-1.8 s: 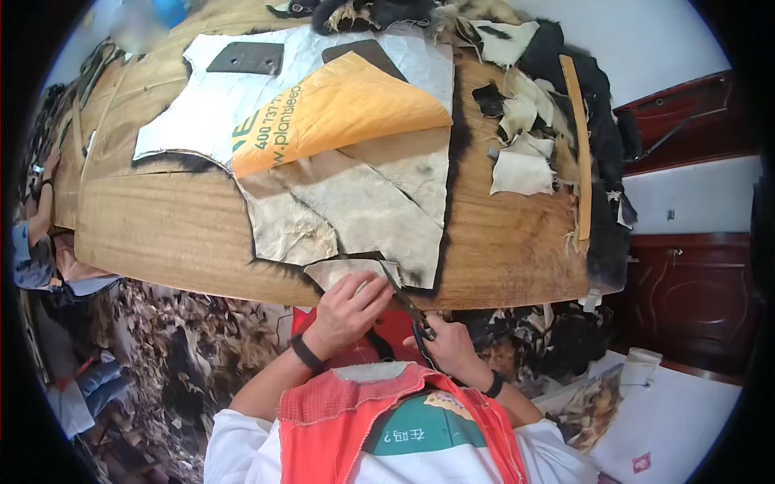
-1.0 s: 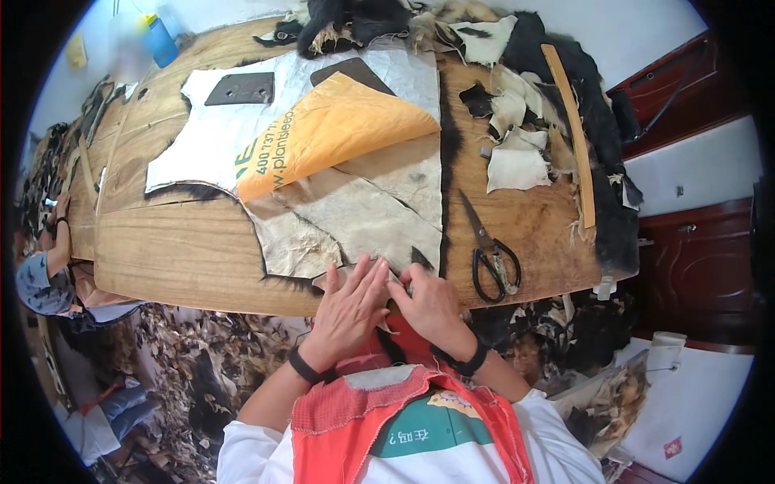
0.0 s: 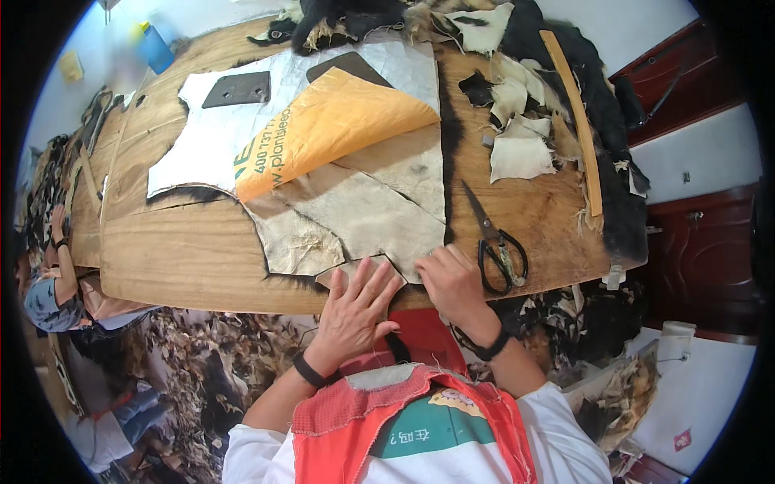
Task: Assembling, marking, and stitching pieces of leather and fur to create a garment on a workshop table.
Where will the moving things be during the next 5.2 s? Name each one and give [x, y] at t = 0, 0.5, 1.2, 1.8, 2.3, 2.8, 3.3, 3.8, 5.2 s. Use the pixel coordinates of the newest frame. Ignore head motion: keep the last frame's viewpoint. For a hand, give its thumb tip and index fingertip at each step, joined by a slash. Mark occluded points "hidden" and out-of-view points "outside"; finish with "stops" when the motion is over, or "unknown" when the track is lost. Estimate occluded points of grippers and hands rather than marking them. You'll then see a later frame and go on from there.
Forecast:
black-handled scissors: [490, 235] [490, 235] [490, 235] [490, 235] [490, 235] [490, 235] [490, 235] [491, 238] [384, 300]
small pointed piece of pale fur hide: [363, 276] [345, 295] [337, 293] [364, 285] [363, 304] [363, 297] [360, 292] [365, 287] [360, 290]
left hand: [403, 326]/[397, 278] [328, 283]/[316, 265] [315, 273]/[308, 285] [359, 320]/[345, 275] [345, 281]/[327, 235] [340, 268]/[330, 226] [338, 269]/[333, 234] [336, 255]/[334, 250] [329, 255]/[326, 252]
right hand: [420, 275]/[424, 267] [350, 249]/[352, 200] [338, 254]/[329, 215] [385, 321]/[382, 277] [347, 255]/[361, 247] [351, 246]/[359, 242] [459, 240]/[466, 217] [513, 268]/[517, 247] [418, 291]/[397, 333]

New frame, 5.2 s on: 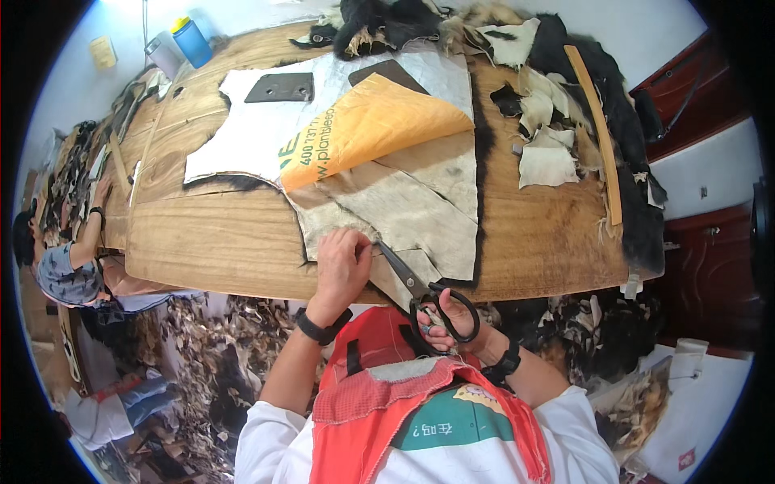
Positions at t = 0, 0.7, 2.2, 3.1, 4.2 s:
black-handled scissors: [419, 290] [524, 212] stops
small pointed piece of pale fur hide: [397, 278] [419, 275] [417, 281] stops
left hand: [367, 248]/[364, 245] [412, 311]/[410, 261] [408, 303]/[391, 255] [504, 341]/[513, 326] [357, 340]/[355, 341]
right hand: [449, 286]/[426, 326] [530, 235]/[542, 225] [486, 322]/[498, 306] [546, 335]/[542, 330] [568, 309]/[566, 308]

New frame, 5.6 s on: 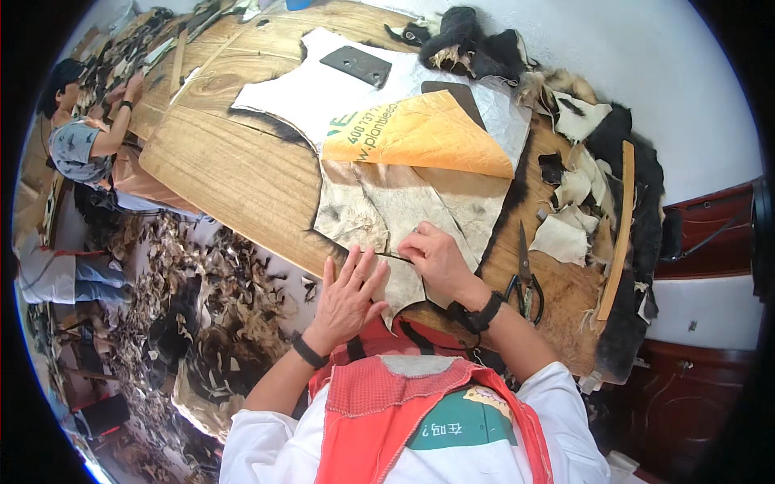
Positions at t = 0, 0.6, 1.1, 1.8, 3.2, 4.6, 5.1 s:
needle with white thread: hidden [474, 268] [404, 262] [405, 258] [396, 240] [469, 298] [376, 344]
left hand: [385, 306]/[385, 264] [383, 294]/[381, 260] [388, 265]/[393, 253] [390, 255]/[391, 251] [389, 253]/[392, 250] [379, 244]/[382, 239] [383, 249]/[385, 245]
right hand: [406, 251]/[404, 248] [473, 270]/[476, 264] [404, 270]/[410, 259] [407, 261]/[412, 257] [399, 263]/[401, 243] [507, 313]/[512, 308] [381, 366]/[387, 352]

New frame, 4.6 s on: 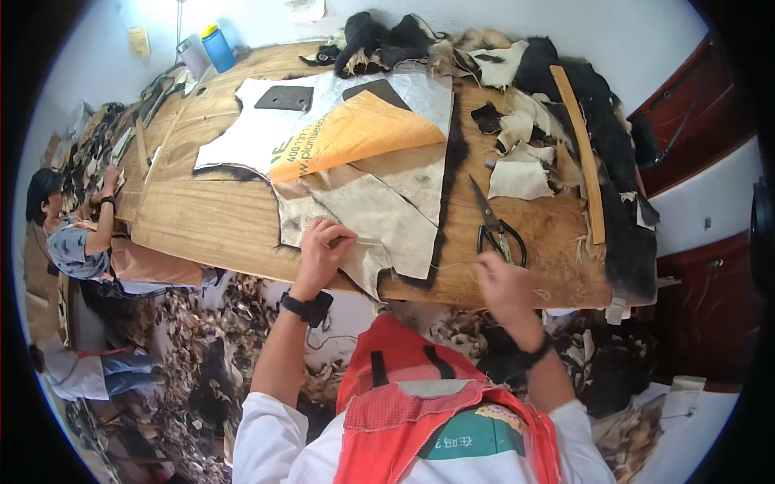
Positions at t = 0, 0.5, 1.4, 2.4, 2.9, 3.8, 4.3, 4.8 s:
needle with white thread: [448, 265] [368, 333] [361, 266] [357, 283] [372, 261] [360, 301] [370, 273] [370, 242]
left hand: [348, 242]/[349, 237] [353, 246]/[353, 241] [356, 249]/[356, 243] [351, 254]/[355, 246] [359, 238]/[354, 240] [354, 248]/[357, 244] [356, 248]/[357, 243] [358, 252]/[363, 254]
right hand: [490, 266]/[495, 261] [377, 352]/[382, 339] [359, 266]/[370, 261] [366, 314]/[369, 317] [376, 276]/[384, 278] [365, 325]/[374, 326] [372, 287]/[380, 289] [383, 239]/[381, 256]

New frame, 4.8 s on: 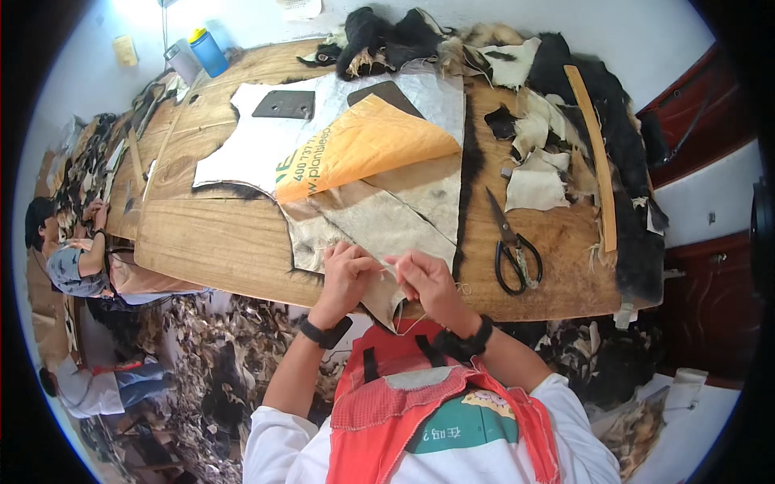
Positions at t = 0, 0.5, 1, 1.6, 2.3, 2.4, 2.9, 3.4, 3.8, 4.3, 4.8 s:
needle with white thread: [387, 267] [384, 287] [445, 346] [565, 344] hidden hidden hidden hidden [411, 285] [416, 285] [425, 273]
left hand: [372, 269]/[378, 272] [368, 271]/[373, 266] [420, 353]/[426, 350] [318, 322]/[317, 319] [375, 307]/[399, 288] [376, 305]/[399, 287] [382, 288]/[396, 280] [401, 275]/[414, 268] [399, 275]/[407, 270] [405, 275]/[411, 272] [406, 276]/[411, 272]
right hand: [401, 264]/[399, 281] [393, 278]/[394, 289] [468, 333]/[457, 338] [628, 328]/[632, 324] [416, 282]/[417, 278] [418, 292]/[418, 287] [453, 316]/[458, 315] [412, 289]/[428, 280] [411, 291]/[418, 294] [416, 287]/[422, 289] [432, 276]/[432, 275]

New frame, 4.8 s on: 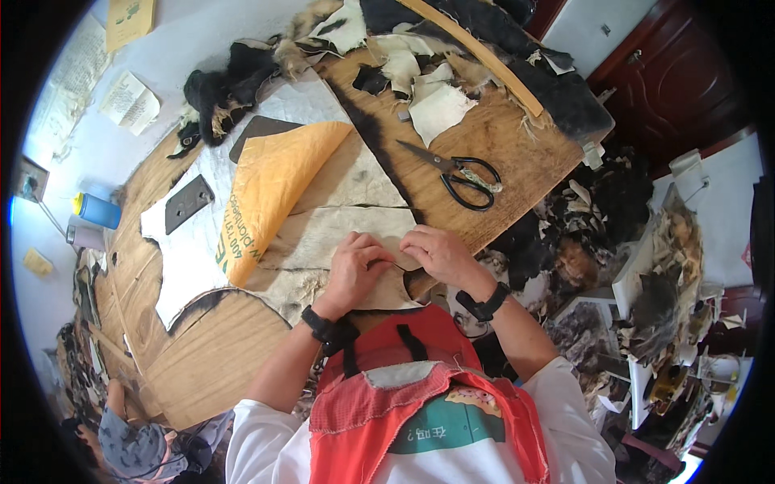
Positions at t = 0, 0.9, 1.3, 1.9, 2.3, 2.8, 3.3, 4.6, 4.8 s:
small pointed piece of pale fur hide: [387, 289] [388, 290] [387, 291] [388, 291] [389, 289] [387, 291] [386, 290] [396, 303] [390, 296]
needle with white thread: [401, 250] [399, 263] [395, 258] [492, 251] [403, 263] [427, 259] [398, 305] [404, 286] [404, 284]
left hand: [387, 265]/[389, 258] [387, 265]/[387, 259] [385, 264]/[386, 258] [388, 266]/[390, 258] [385, 265]/[388, 256] [388, 265]/[388, 259] [387, 264]/[388, 257] [395, 298]/[406, 286] [391, 269]/[392, 260]
right hand: [408, 248]/[407, 248] [400, 266]/[404, 240] [398, 273]/[398, 264] [569, 195]/[566, 196] [414, 267]/[416, 258] [446, 249]/[445, 236] [405, 337]/[408, 336] [409, 277]/[410, 282] [406, 296]/[414, 298]

